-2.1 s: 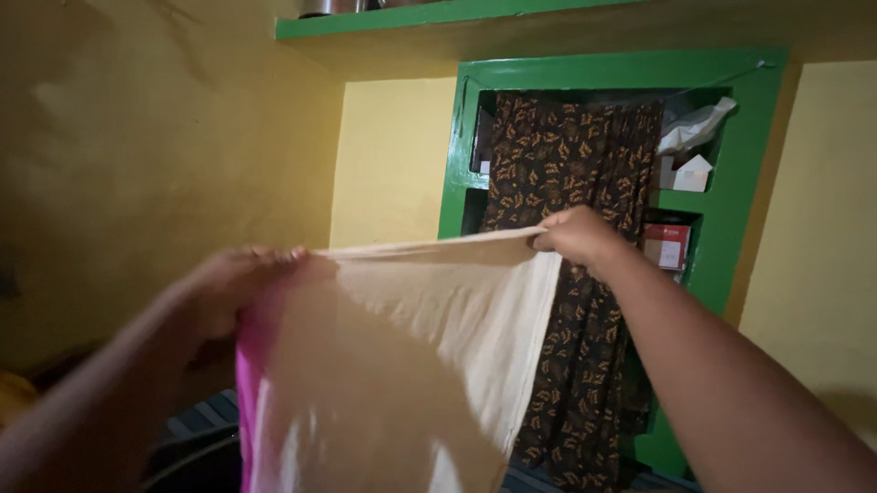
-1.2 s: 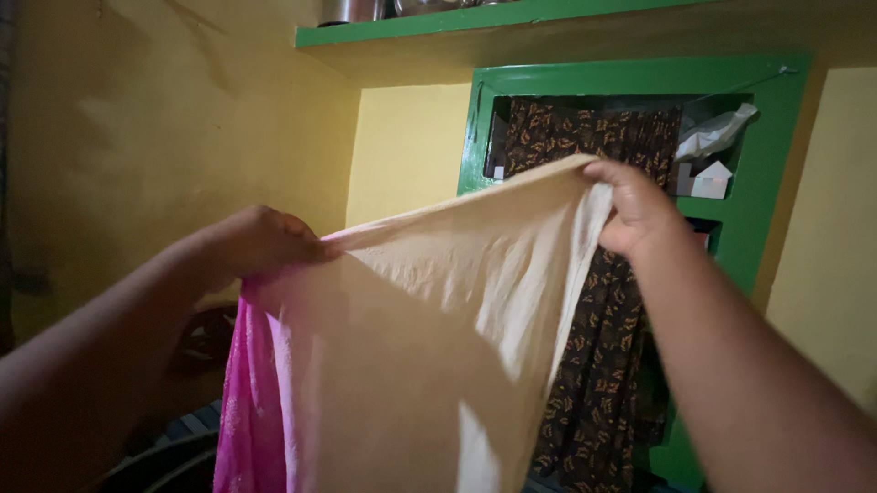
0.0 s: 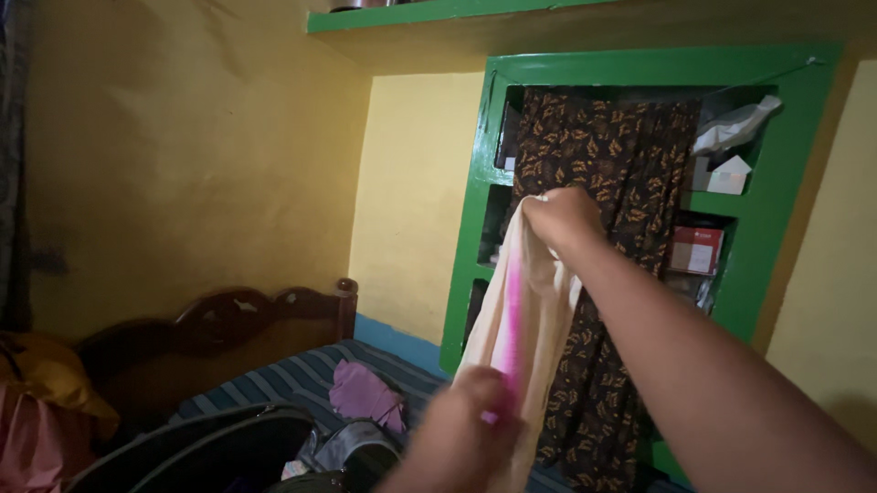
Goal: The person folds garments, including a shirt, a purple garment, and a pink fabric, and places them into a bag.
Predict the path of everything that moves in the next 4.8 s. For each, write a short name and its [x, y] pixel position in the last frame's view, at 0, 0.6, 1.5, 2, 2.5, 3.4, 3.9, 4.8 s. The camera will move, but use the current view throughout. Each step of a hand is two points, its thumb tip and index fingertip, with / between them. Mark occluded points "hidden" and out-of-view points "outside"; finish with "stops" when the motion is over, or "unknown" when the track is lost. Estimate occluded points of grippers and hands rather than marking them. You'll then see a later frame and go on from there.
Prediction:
pink and cream fabric: [518, 336] [505, 347] [443, 345] [437, 335] [416, 395] [498, 357] [552, 405] [424, 389]
left hand: [522, 425]/[514, 410] [458, 410]/[466, 391] [343, 227]/[337, 251] [336, 217]/[336, 224] [406, 253]/[405, 251] [299, 419]/[298, 403] [306, 283]/[316, 278] [413, 282]/[411, 268]
right hand: [525, 205]/[534, 217] [553, 183]/[543, 192] [605, 194]/[606, 203] [619, 176]/[614, 180] [442, 261]/[441, 228] [614, 151]/[605, 162] [565, 299]/[534, 292] [424, 293]/[418, 279]

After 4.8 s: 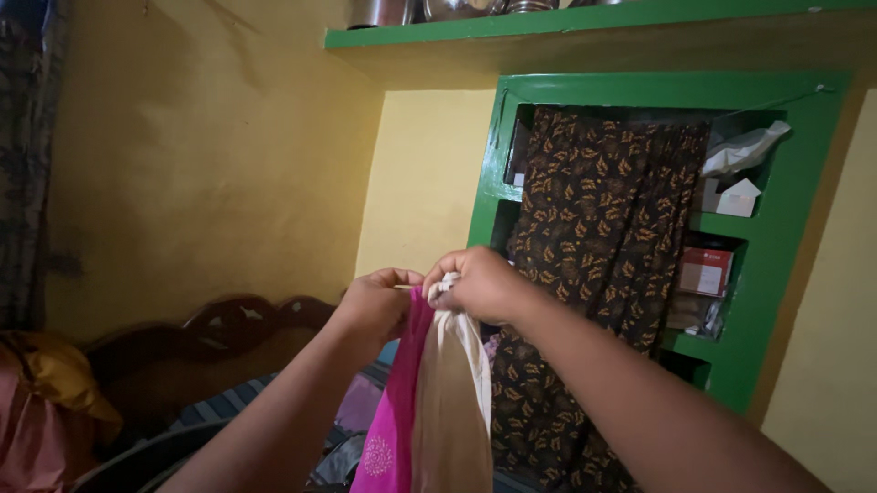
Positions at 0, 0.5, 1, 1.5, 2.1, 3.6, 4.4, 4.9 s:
pink and cream fabric: [429, 400] [450, 362] [466, 342] [423, 366] [436, 339] [458, 356] [427, 344] [406, 375]
left hand: [420, 295]/[418, 281] [418, 359]/[399, 295] [402, 365]/[397, 341] [297, 282]/[306, 277] [306, 245]/[286, 253] [418, 243]/[403, 264] [433, 294]/[440, 293] [440, 297]/[426, 304]
right hand: [430, 305]/[425, 293] [480, 190]/[478, 180] [563, 145]/[557, 139] [555, 239]/[556, 229] [641, 177]/[635, 184] [531, 233]/[522, 225] [487, 224]/[482, 231] [428, 310]/[426, 309]

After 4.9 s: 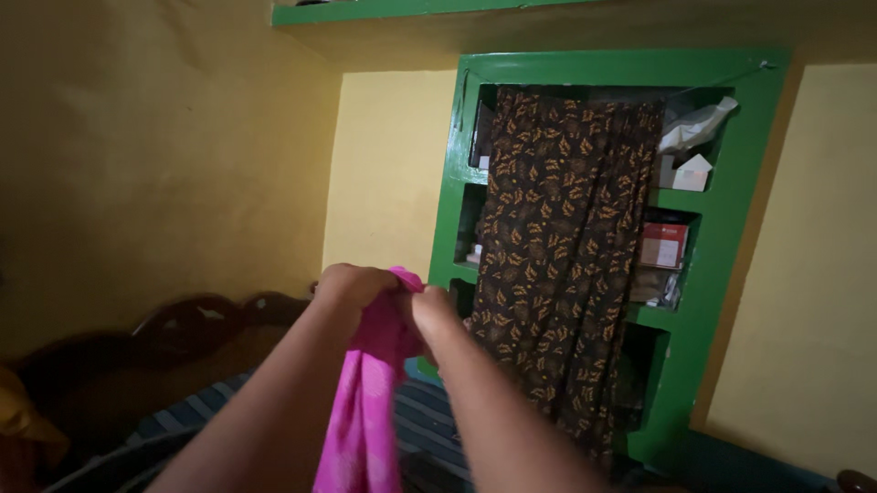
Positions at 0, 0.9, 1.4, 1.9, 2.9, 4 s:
pink and cream fabric: [373, 363] [349, 410] [328, 413] [299, 319] [307, 230] [348, 268]
left hand: [403, 282]/[390, 290] [261, 369]/[332, 359] [279, 375]/[308, 356] [253, 277]/[267, 267] [239, 215]/[299, 207] [299, 239]/[307, 247]
right hand: [392, 296]/[390, 295] [381, 355]/[355, 366] [370, 345]/[400, 323] [265, 337]/[317, 273] [355, 190]/[326, 198] [375, 216]/[348, 224]

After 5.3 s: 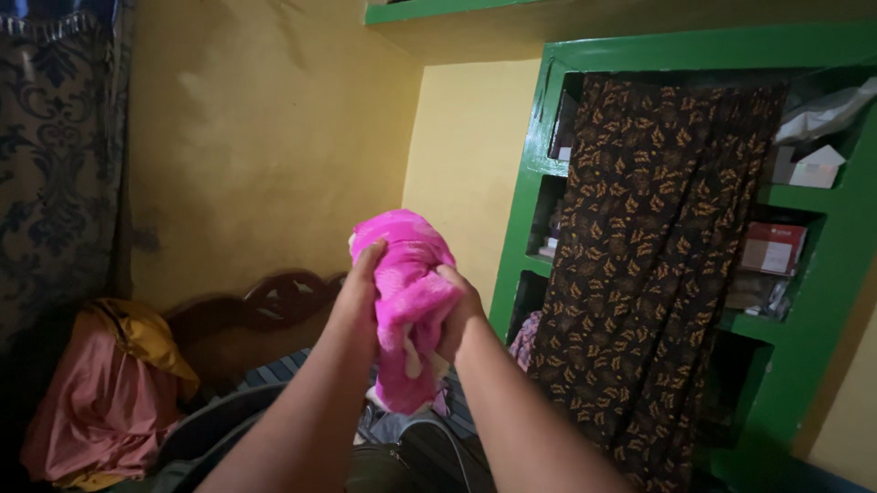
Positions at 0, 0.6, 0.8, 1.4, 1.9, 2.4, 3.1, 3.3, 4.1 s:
pink and cream fabric: [406, 288] [411, 276] [408, 291] [381, 306] [364, 350] [351, 392] [333, 441] [332, 438] [340, 446]
left hand: [377, 240]/[406, 248] [382, 248]/[391, 258] [390, 257]/[400, 261] [358, 281]/[361, 290] [343, 331]/[354, 332] [337, 375]/[345, 377] [321, 435]/[322, 432] [316, 431]/[317, 433] [320, 395]/[324, 400]
right hand: [441, 261]/[412, 268] [485, 257]/[421, 263] [429, 246]/[421, 248] [395, 284]/[402, 279] [377, 332]/[385, 332] [364, 383]/[366, 379] [347, 431]/[342, 423] [344, 429]/[344, 424] [343, 412]/[352, 411]

